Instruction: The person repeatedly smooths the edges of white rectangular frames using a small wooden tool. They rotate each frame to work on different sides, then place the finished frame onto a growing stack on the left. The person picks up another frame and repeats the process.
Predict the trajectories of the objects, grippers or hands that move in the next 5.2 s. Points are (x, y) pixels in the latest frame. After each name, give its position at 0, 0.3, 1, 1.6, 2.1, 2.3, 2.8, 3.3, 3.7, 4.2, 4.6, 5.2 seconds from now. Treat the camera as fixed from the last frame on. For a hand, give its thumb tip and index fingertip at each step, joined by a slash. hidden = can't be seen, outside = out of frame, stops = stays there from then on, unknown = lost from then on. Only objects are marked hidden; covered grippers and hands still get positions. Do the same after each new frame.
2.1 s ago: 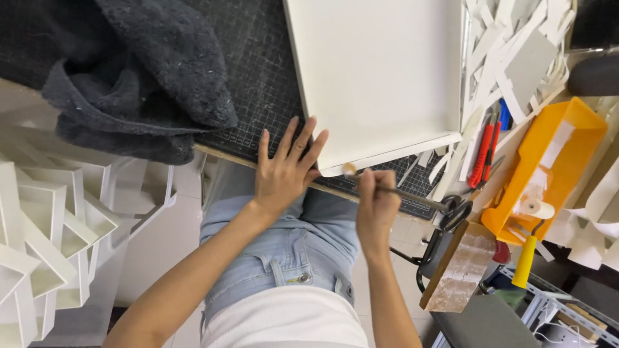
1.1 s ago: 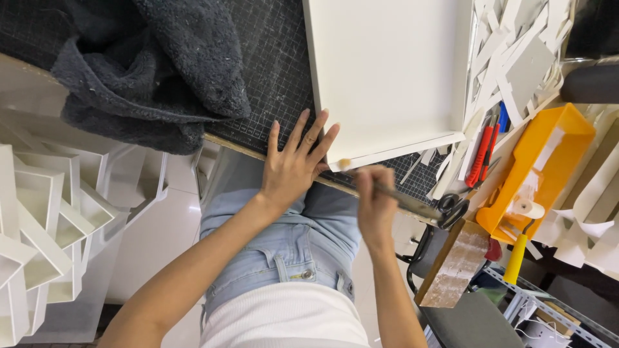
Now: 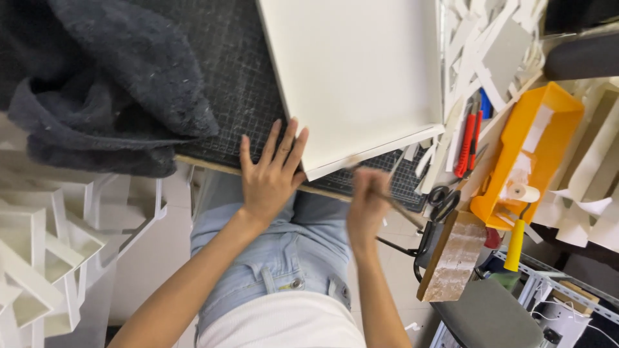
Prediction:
white shallow cardboard box tray: (353, 68) (354, 57) (361, 29) (341, 25) (342, 20) (344, 22) (342, 14) (358, 12) (362, 21) (351, 20) (345, 20) (360, 25)
wooden-handled glue brush: (387, 198) (452, 163) (546, 195) (465, 158) (483, 153) (476, 153) (516, 192) (502, 209) stops
cream flat bone folder: (440, 150) (440, 150) (440, 150) (440, 150) (440, 150) (440, 150) (440, 150) (448, 115) (311, 143) (458, 102) (459, 129) (459, 129)
left hand: (314, 174)/(308, 131) (322, 176)/(311, 131) (309, 154)/(297, 110) (363, 138)/(385, 109) (370, 137)/(382, 110) (377, 137)/(384, 109) (385, 132)/(398, 114) (402, 138)/(398, 107) (375, 6)/(400, 76) (409, 120)/(398, 91) (368, 142)/(375, 116) (379, 143)/(382, 145)
right hand: (359, 170)/(356, 178) (439, 144)/(426, 152) (563, 174)/(548, 180) (474, 137)/(459, 143) (496, 132)/(480, 139) (488, 136)/(475, 139) (528, 191)/(540, 176) (445, 138)/(466, 121) (322, 177)/(323, 153) (453, 124)/(471, 104) (411, 163)/(408, 151) (403, 149)/(395, 143)

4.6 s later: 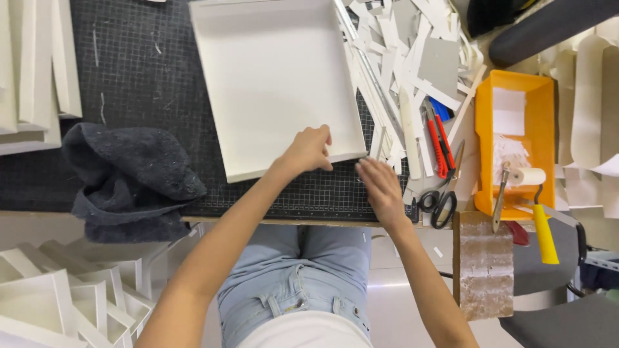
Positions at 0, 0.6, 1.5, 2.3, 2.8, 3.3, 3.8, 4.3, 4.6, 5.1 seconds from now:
white shallow cardboard box tray: (278, 87) (283, 87) (282, 89) (284, 88) (266, 106) (264, 110) (262, 105) (265, 96) (268, 97) (263, 92)
cream flat bone folder: (410, 133) (410, 133) (410, 133) (410, 133) (412, 131) (292, 189) (317, 168) (357, 98) (388, 86) (388, 129)
left hand: (332, 168)/(330, 147) (340, 166)/(340, 167) (291, 168)/(291, 172) (227, 175)/(223, 178) (288, 219)/(279, 213) (301, 226)/(294, 177) (298, 219)/(293, 174) (301, 210)/(297, 173) (285, 198)/(273, 162) (211, 144)/(176, 101)
right hand: (367, 175)/(356, 165) (352, 165)/(345, 162) (309, 167)/(302, 168) (258, 179)/(255, 175) (404, 146)/(419, 136) (298, 218)/(297, 192) (320, 194)/(323, 171) (369, 127)/(362, 107) (392, 110)/(394, 92) (405, 131)/(370, 125)

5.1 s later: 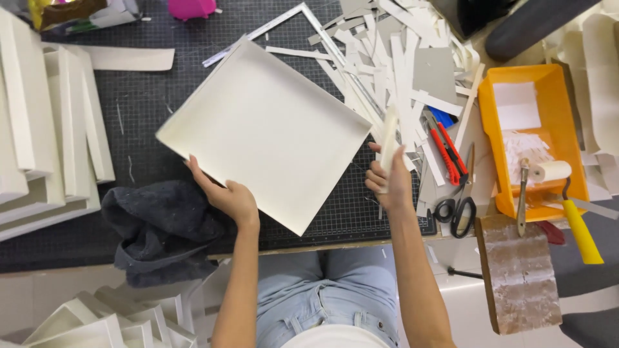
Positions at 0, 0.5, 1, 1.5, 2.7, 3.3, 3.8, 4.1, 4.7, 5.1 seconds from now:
white shallow cardboard box tray: (264, 133) (244, 102) (334, 145) (317, 130) (326, 135) (324, 132) (321, 133) (325, 132) (293, 145) (284, 150)
cream flat bone folder: (388, 147) (366, 151) (378, 209) (331, 235) hidden (400, 166) (401, 166) (392, 165) (318, 233) (320, 218)
left hand: (225, 187)/(188, 157) (213, 171)/(171, 161) (251, 209)/(253, 203) (242, 203)/(240, 195) (240, 205)/(223, 194) (238, 199)/(217, 190) (235, 193)/(210, 185) (229, 197)/(204, 189) (241, 195)/(224, 183) (238, 201)/(223, 189)
right hand: (406, 147)/(370, 145) (364, 165)/(363, 140) (347, 181)/(345, 177) (301, 225)/(300, 221) (348, 155)/(350, 152) (366, 148)/(364, 151) (363, 141)/(361, 143) (355, 147)/(357, 150) (302, 229)/(293, 221) (308, 217)/(300, 207)

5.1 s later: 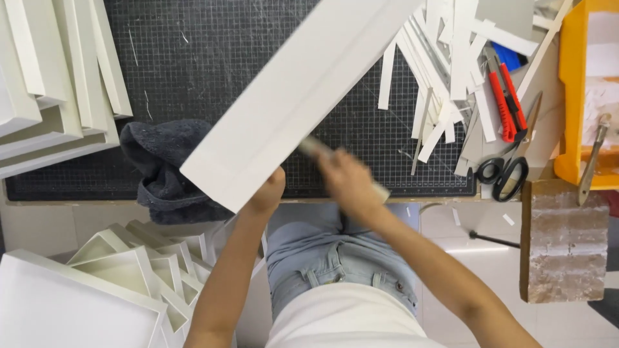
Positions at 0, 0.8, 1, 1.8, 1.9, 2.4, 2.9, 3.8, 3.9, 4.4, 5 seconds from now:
white shallow cardboard box tray: (308, 82) (293, 98) (286, 99) (299, 78) (305, 75) (296, 46) (320, 87) (323, 110) (322, 98) (326, 89) (313, 89)
wooden-handled glue brush: (593, 160) (593, 160) (593, 160) (593, 160) (593, 160) (593, 160) (593, 160) outside outside outside (360, 224)
cream flat bone folder: (343, 169) (333, 186) (330, 188) (384, 121) (395, 85) (319, 172) (457, 139) stops
left hand: (254, 141)/(235, 124) (247, 151)/(249, 137) (239, 150)/(239, 140) (249, 140)/(244, 138) (248, 141)/(237, 137) (254, 123)/(238, 118) (392, 47)/(406, 58) (353, 186)/(413, 171) (365, 176)/(417, 158) (411, 174)/(433, 163) (325, 199)/(306, 169)
right hand: (331, 167)/(322, 156) (316, 185)/(311, 175) (310, 187)/(307, 178) (373, 111)/(367, 97) (390, 83)/(389, 70) (324, 176)/(317, 166) (542, 161)/(590, 148) outside outside outside (333, 206)/(333, 208)

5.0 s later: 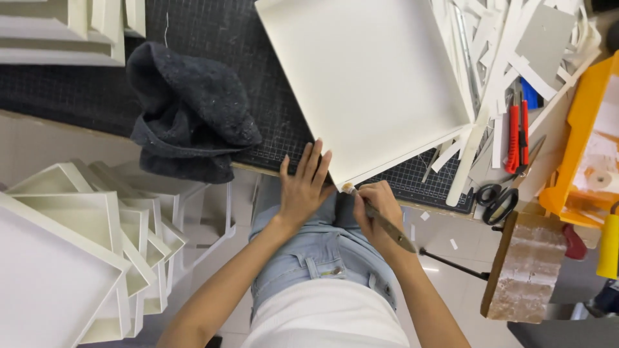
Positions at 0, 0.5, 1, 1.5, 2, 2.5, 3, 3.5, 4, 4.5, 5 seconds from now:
wooden-handled glue brush: (380, 218) (447, 179) (505, 157) (439, 174) (367, 215) (406, 203) (388, 221) (481, 173) (523, 142) (546, 158) (549, 152)
right hand: (356, 195)/(356, 197) (424, 160)/(421, 165) (476, 135)/(472, 139) (414, 159)/(410, 165) (344, 192)/(343, 198) (380, 182)/(378, 186) (354, 198)/(354, 204) (446, 150)/(439, 160) (496, 126)/(485, 134) (518, 131)/(508, 134) (519, 132)/(505, 140)

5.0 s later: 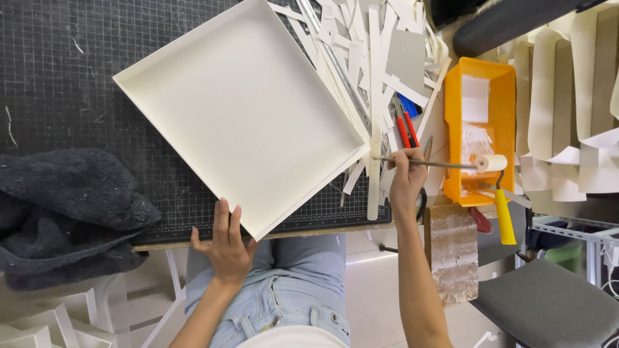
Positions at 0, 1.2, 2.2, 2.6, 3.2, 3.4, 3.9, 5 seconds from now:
white shallow cardboard box tray: (243, 118) (246, 128) (251, 104) (248, 106) (259, 107) (259, 108) (249, 108) (257, 93)
wooden-handled glue brush: (426, 162) (310, 245) (469, 179) stops
cream flat bone folder: (374, 175) (374, 175) (374, 175) (378, 160) (265, 216) (298, 195) (388, 147) (407, 165)
left hand: (260, 241)/(239, 209) (254, 241)/(235, 206) (292, 221)/(276, 180) (321, 179)/(318, 147) (294, 97)/(314, 129) (295, 101)/(314, 130) (348, 164)/(343, 124) (332, 173)/(321, 152)
right hand: (399, 148)/(391, 157) (267, 244)/(268, 250) (495, 180)/(480, 150) (374, 171)/(388, 155) (280, 238)/(272, 220) (304, 215)/(292, 196) (391, 156)/(391, 143) (351, 173)/(352, 165)

